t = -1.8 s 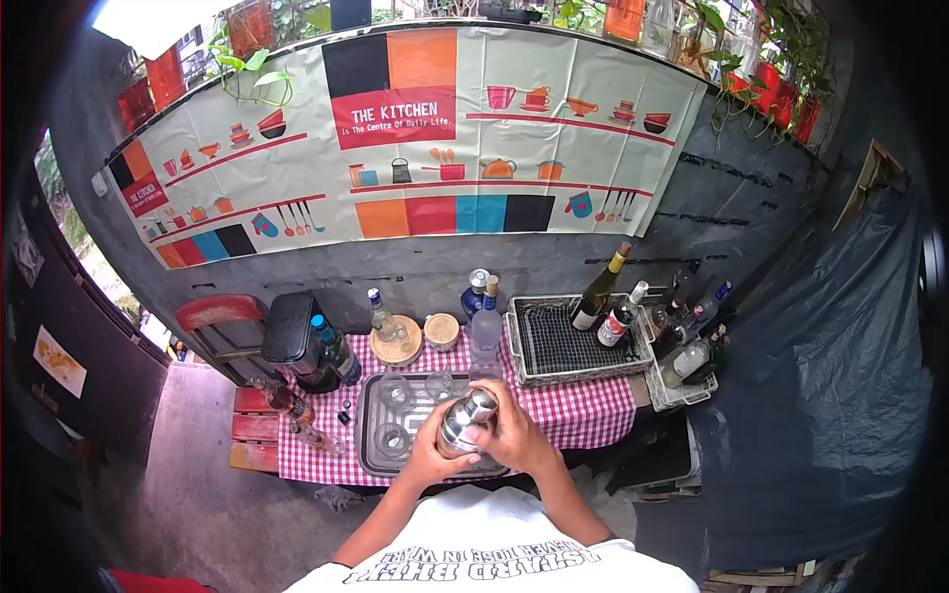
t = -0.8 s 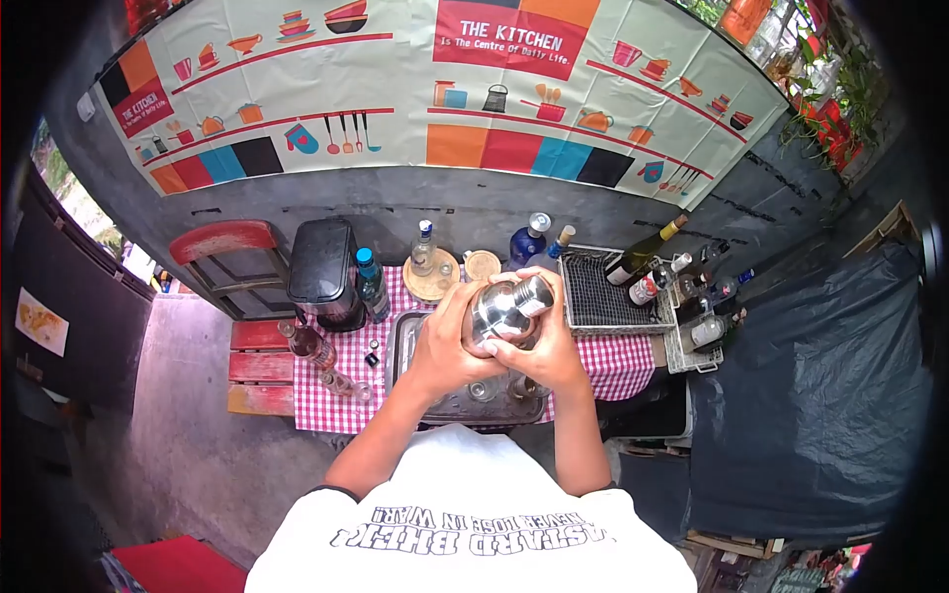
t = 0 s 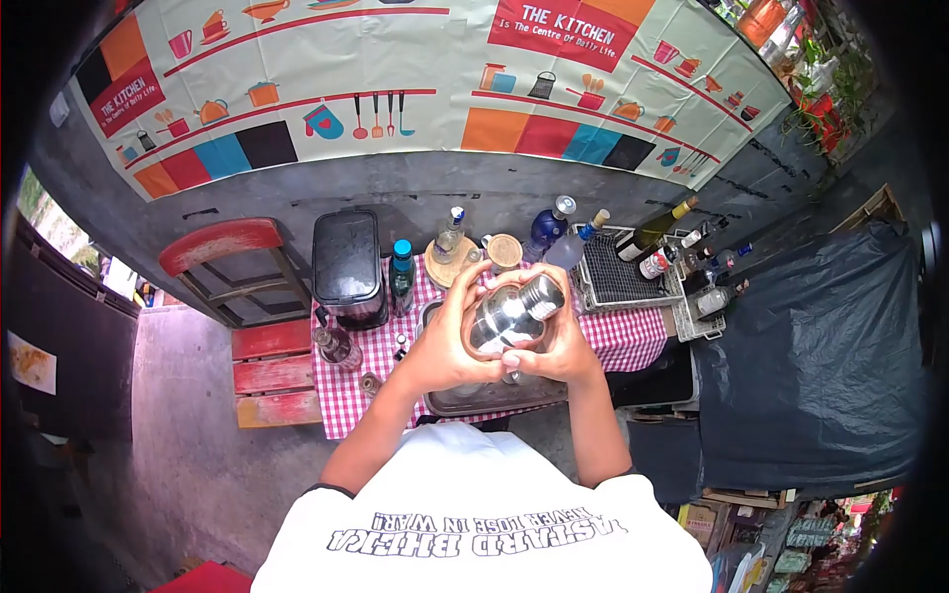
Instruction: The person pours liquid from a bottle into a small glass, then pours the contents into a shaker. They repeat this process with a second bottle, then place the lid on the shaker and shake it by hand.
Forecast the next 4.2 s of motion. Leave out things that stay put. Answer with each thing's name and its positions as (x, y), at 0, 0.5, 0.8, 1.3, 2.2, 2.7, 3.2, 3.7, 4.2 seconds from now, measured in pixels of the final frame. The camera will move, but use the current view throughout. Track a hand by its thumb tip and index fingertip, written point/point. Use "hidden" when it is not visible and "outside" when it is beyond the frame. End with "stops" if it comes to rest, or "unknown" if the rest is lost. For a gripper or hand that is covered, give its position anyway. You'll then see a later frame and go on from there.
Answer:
stainless steel cocktail shaker: (512, 316) (504, 326) (498, 325) (491, 318) (622, 321) (648, 325) (661, 318) (659, 351) (666, 322)
left hand: (508, 367)/(486, 260) (496, 376)/(499, 272) (484, 377)/(500, 272) (502, 366)/(491, 279) (656, 339)/(649, 292) (673, 356)/(674, 306) (695, 333)/(680, 293) (689, 381)/(695, 338) (694, 354)/(671, 267)
right hand: (502, 361)/(522, 272) (494, 372)/(517, 281) (488, 377)/(512, 281) (500, 390)/(524, 286) (590, 366)/(614, 297) (622, 378)/(627, 313) (627, 356)/(656, 295) (625, 405)/(638, 337) (642, 376)/(635, 308)

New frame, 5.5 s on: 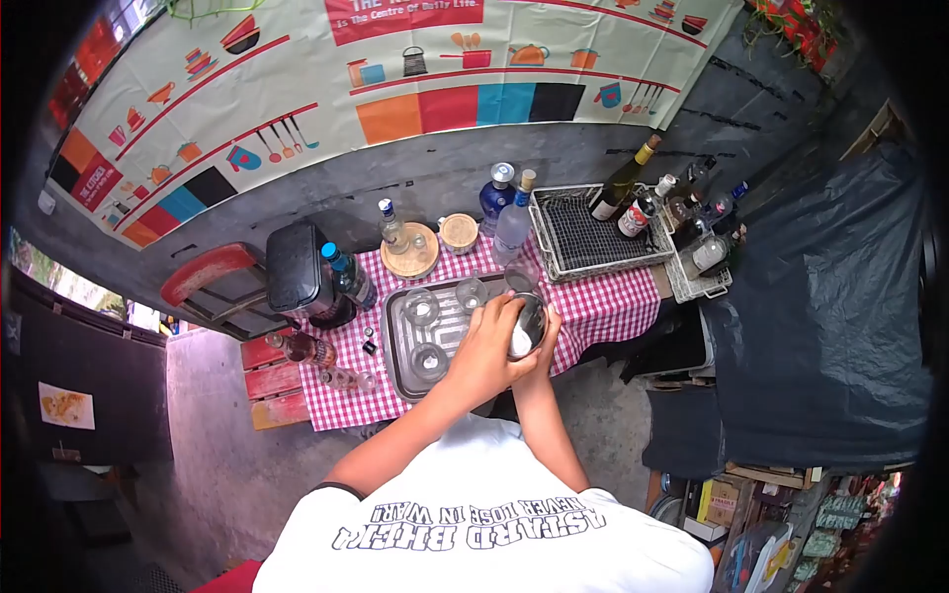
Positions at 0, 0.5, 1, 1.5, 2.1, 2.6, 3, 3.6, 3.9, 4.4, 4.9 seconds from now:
stainless steel cocktail shaker: (525, 325) (566, 321) (582, 312) (579, 306) (502, 308) (416, 327) (383, 325) (454, 334) (499, 325) (540, 310) (570, 290)
left hand: (532, 358)/(520, 299) (576, 351)/(569, 298) (597, 336)/(582, 290) (590, 334)/(573, 285) (512, 343)/(485, 292) (451, 370)/(423, 309) (415, 365)/(375, 310) (455, 363)/(435, 321) (504, 351)/(482, 313) (549, 336)/(526, 301) (553, 340)/(534, 299)
right hand: (555, 308)/(526, 292) (589, 309)/(556, 294) (599, 294)/(567, 287) (602, 283)/(571, 275) (477, 346)/(504, 277) (393, 374)/(385, 290) (355, 356)/(364, 293) (489, 315)/(452, 312) (528, 307)/(492, 303) (560, 292)/(534, 292) (564, 300)/(600, 245)

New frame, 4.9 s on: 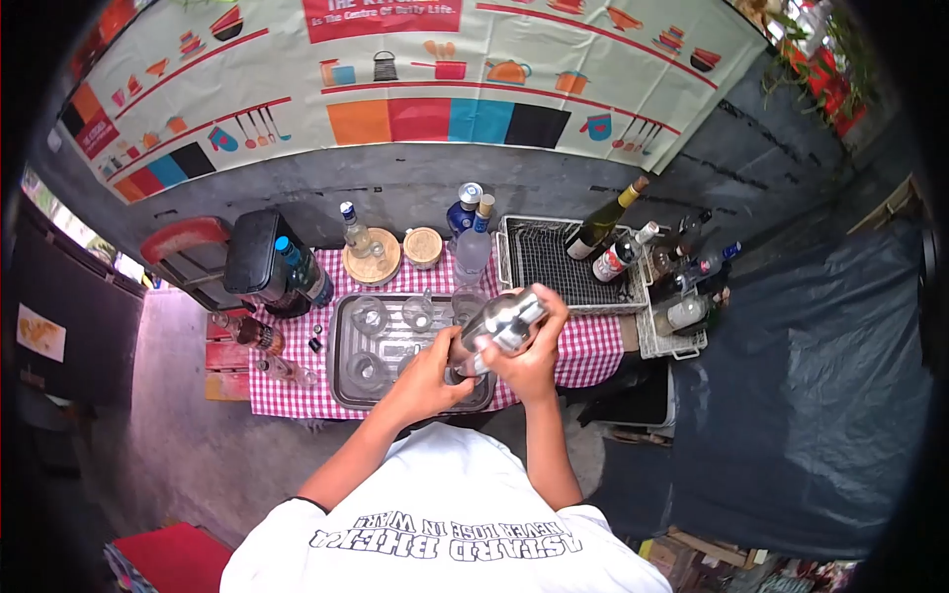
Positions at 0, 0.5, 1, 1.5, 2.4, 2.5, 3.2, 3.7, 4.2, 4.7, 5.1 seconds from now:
stainless steel cocktail shaker: (495, 332) (377, 343) (318, 337) (391, 324) (473, 343) (478, 343) (455, 317) (333, 345) (290, 353) (357, 327) (437, 347)
left hand: (470, 380)/(460, 334) (398, 392)/(391, 338) (342, 383)/(336, 331) (384, 364)/(363, 326) (485, 370)/(442, 349) (490, 367)/(448, 351) (438, 370)/(426, 346) (344, 382)/(344, 340) (304, 390)/(301, 356) (346, 370)/(326, 332) (438, 380)/(409, 340)
right hand: (481, 342)/(534, 289) (345, 372)/(352, 314) (283, 364)/(285, 308) (428, 310)/(405, 296) (498, 327)/(472, 325) (503, 325)/(477, 323) (448, 323)/(494, 271) (308, 377)/(299, 325) (263, 380)/(251, 333) (403, 311)/(382, 293) (481, 339)/(447, 329)

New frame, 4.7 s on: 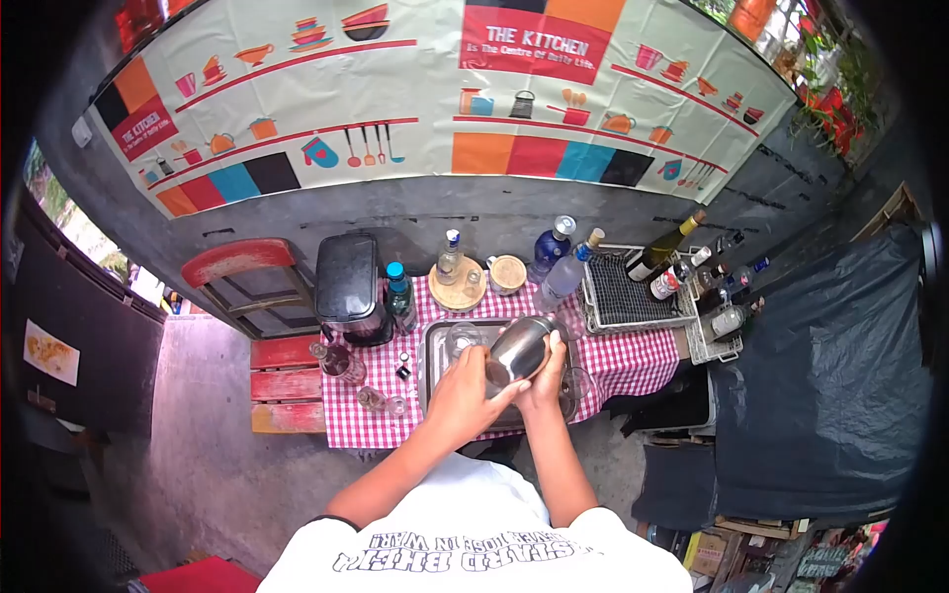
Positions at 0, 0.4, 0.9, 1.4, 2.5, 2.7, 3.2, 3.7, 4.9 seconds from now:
stainless steel cocktail shaker: (519, 350) (576, 363) (607, 360) (589, 348) (484, 375) (473, 377) (526, 358) (584, 389) (608, 360)
left hand: (525, 389)/(490, 357) (590, 390)/(555, 358) (628, 381)/(598, 342) (605, 376)/(570, 340) (485, 416)/(478, 367) (477, 421)/(470, 366) (513, 405)/(497, 338) (594, 412)/(574, 374) (597, 397)/(584, 359)
right hand: (557, 333)/(529, 318) (604, 353)/(577, 346) (621, 352)/(597, 344) (609, 329)/(586, 324) (453, 404)/(492, 347) (446, 404)/(478, 352) (566, 344)/(572, 319) (605, 373)/(581, 372) (624, 345)/(634, 327)

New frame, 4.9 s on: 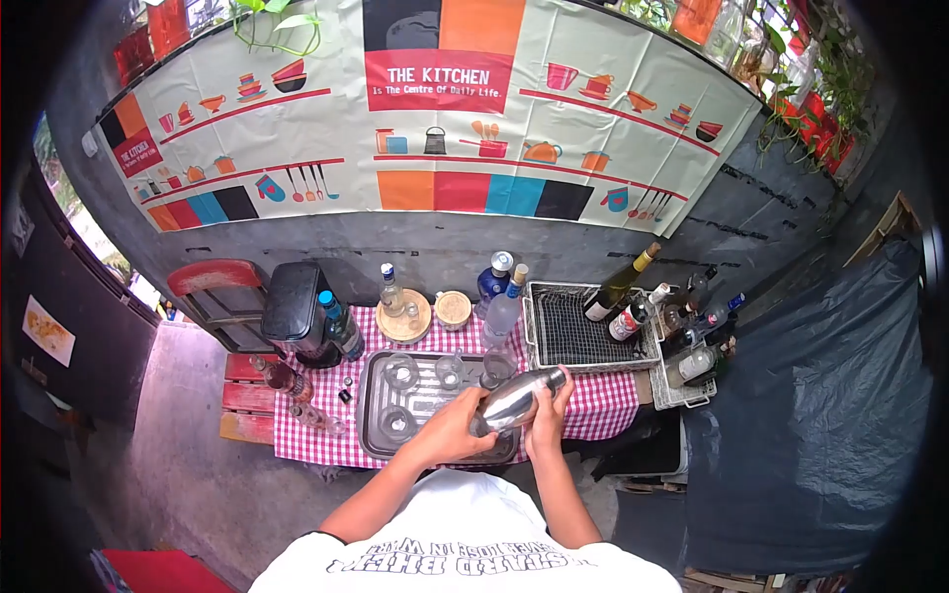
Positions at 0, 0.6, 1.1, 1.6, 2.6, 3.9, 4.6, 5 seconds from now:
stainless steel cocktail shaker: (516, 400) (405, 391) (358, 393) (423, 380) (505, 403) (394, 382) (381, 377) (451, 387)
left hand: (494, 437)/(486, 397) (392, 430)/(387, 378) (353, 426)/(349, 376) (391, 418)/(384, 367) (505, 429)/(496, 390) (384, 422)/(362, 385) (368, 417)/(350, 379) (439, 420)/(432, 375)
right hand: (538, 386)/(556, 367) (377, 403)/(414, 367) (330, 404)/(357, 372) (460, 373)/(467, 355) (530, 386)/(506, 382) (366, 396)/(406, 355) (360, 397)/(407, 345) (482, 379)/(479, 361)

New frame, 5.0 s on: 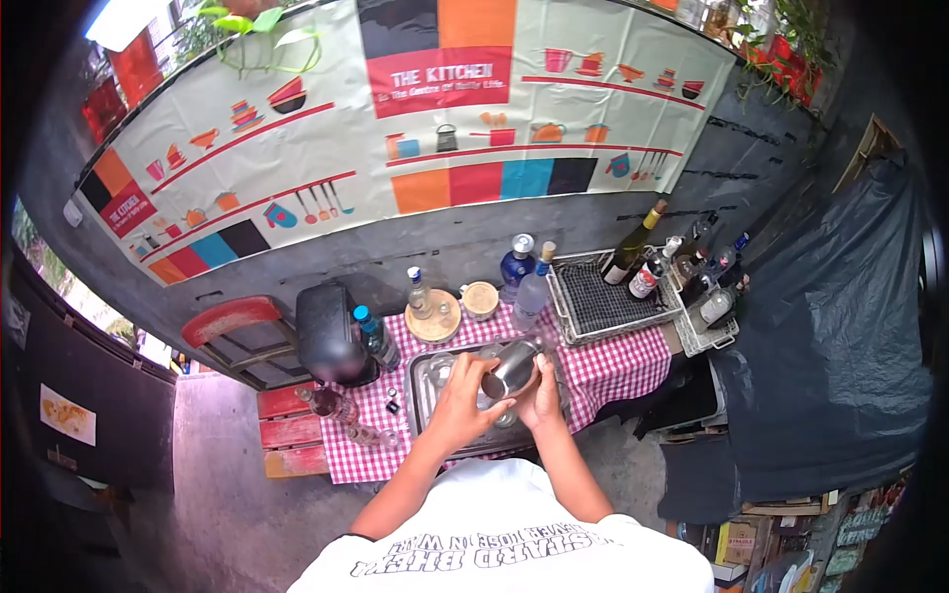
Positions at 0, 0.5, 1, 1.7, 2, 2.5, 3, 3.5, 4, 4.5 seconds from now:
stainless steel cocktail shaker: (512, 371) (565, 376) (570, 369) (527, 341) (470, 359) (420, 373) (443, 365) (545, 380) (568, 369) (550, 373)
left hand: (510, 405)/(496, 363) (575, 402)/(562, 365) (579, 395)/(563, 361) (519, 393)/(489, 358) (476, 396)/(440, 361) (433, 405)/(401, 367) (436, 407)/(408, 357) (552, 409)/(534, 356) (582, 398)/(555, 355) (558, 400)/(527, 363)
right hand: (538, 357)/(528, 341) (582, 364)/(562, 361) (586, 354)/(568, 353) (525, 352)/(556, 293) (450, 390)/(476, 326) (399, 400)/(416, 346) (437, 386)/(483, 323) (572, 363)/(550, 358) (590, 349)/(574, 348) (569, 353)/(567, 339)

